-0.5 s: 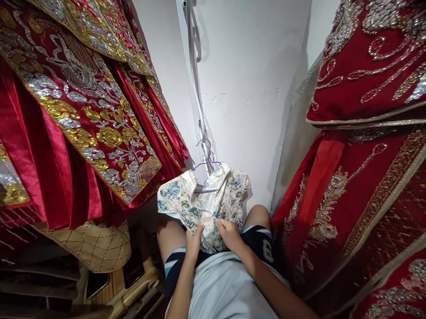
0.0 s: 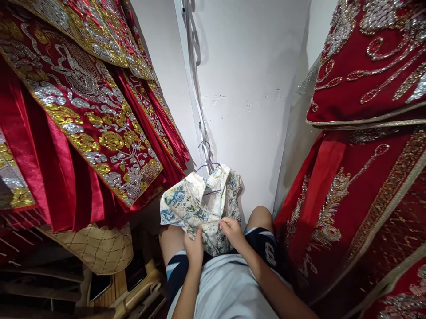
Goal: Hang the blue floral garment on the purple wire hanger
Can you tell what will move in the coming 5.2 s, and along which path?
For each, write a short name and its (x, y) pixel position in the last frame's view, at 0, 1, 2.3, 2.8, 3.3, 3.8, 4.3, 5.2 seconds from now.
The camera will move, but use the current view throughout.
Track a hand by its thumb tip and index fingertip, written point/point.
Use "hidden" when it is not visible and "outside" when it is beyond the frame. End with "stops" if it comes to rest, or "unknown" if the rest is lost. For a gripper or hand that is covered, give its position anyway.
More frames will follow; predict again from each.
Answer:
blue floral garment: (205, 211) (206, 204) (212, 209) (204, 204) (227, 189) (233, 202) (223, 221) (207, 218)
left hand: (198, 225)/(192, 223) (219, 224)/(220, 226) (209, 183)/(211, 183) (158, 191)/(161, 195) (198, 203)/(198, 206) (223, 202)/(220, 209) (216, 196)/(217, 197) (186, 222)/(178, 225)
right hand: (219, 220)/(222, 230) (215, 214)/(215, 222) (211, 184)/(212, 191) (213, 199)/(215, 206) (234, 191)/(235, 196) (252, 190)/(248, 192) unknown

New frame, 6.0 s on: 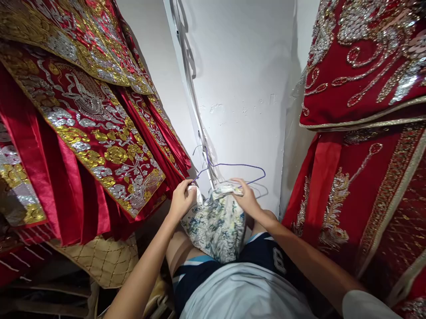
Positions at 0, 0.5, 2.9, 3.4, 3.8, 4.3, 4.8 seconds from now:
blue floral garment: (216, 222) (224, 217) (200, 223) (201, 222) (205, 218) (203, 215) (202, 214)
purple wire hanger: (220, 175) (218, 177) hidden hidden hidden (206, 175) (206, 175)
right hand: (231, 192)/(230, 182) (248, 180)/(249, 172) (212, 234)/(210, 244) (220, 229)/(229, 234) (219, 233)/(228, 245) (219, 228)/(223, 242) (212, 203)/(225, 209)

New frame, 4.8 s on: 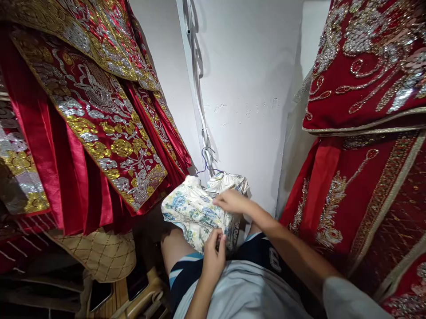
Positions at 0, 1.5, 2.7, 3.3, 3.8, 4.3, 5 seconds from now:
blue floral garment: (203, 213) (222, 213) (206, 226) (221, 230) (224, 214) (220, 215) (172, 264)
purple wire hanger: (208, 174) (208, 174) (208, 174) (220, 184) (215, 176) (212, 177) (159, 205)
left hand: (224, 237)/(225, 241) (209, 216)/(214, 215) (162, 224)/(165, 222) (189, 189)/(195, 185) (181, 179)/(176, 182) (189, 183)/(189, 185) (181, 182)/(179, 189)
right hand: (213, 202)/(226, 208) (237, 203)/(241, 213) (218, 191)/(221, 197) (239, 201)/(230, 190) (247, 181)/(250, 188) unknown

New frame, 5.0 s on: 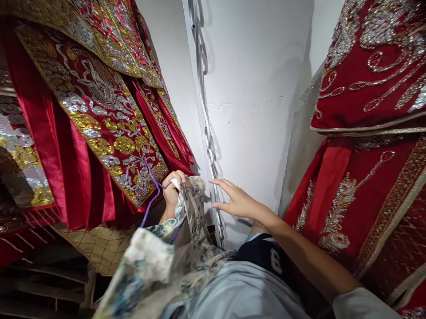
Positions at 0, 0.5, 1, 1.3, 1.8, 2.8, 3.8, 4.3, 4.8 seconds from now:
blue floral garment: (172, 261) (175, 251) (212, 207) (218, 213) (211, 212) (214, 204) (217, 212) (228, 203) (231, 213)
purple wire hanger: (160, 202) (184, 210) (212, 173) (214, 183) stops
left hand: (182, 179)/(180, 187) (195, 188)/(194, 182) (195, 209)/(196, 202) (215, 229)/(210, 219) (213, 229)/(208, 222) (222, 234)/(224, 238) (202, 176)/(203, 177) (205, 205)/(206, 211) (228, 198)/(230, 198)
right hand: (213, 210)/(206, 185) (226, 208)/(225, 192) (246, 189)/(253, 181) (247, 197)/(251, 183) (222, 233)/(227, 241) (218, 218)/(219, 226) (216, 187)/(216, 194) (236, 200)/(234, 206) unknown

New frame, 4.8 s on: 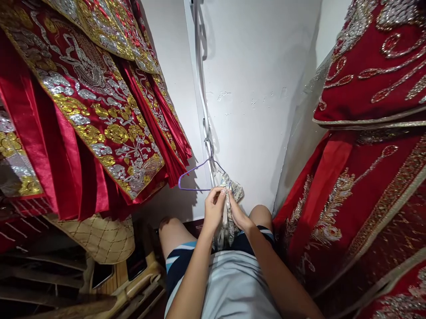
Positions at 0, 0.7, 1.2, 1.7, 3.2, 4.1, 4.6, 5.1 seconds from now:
blue floral garment: (228, 206) (213, 218) (213, 215) (217, 217) (221, 206) (188, 203) (208, 204) (197, 204)
purple wire hanger: (205, 175) (205, 175) (217, 172) (221, 172) (216, 166) hidden hidden (209, 164)
left hand: (225, 191)/(226, 191) (183, 216)/(182, 216) (181, 194)/(179, 200) (194, 180)/(194, 183) (176, 180)/(177, 179) unknown

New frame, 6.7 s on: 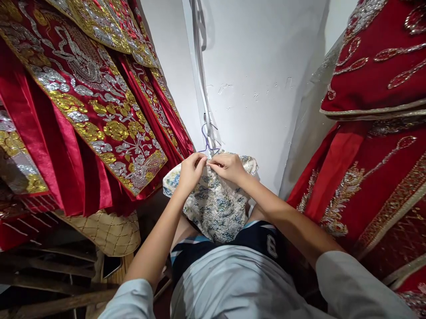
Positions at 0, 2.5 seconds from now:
blue floral garment: (213, 197) (207, 207)
left hand: (207, 158)/(208, 162) (174, 190)/(174, 190)
right hand: (209, 163)/(211, 169) (226, 175)/(229, 183)

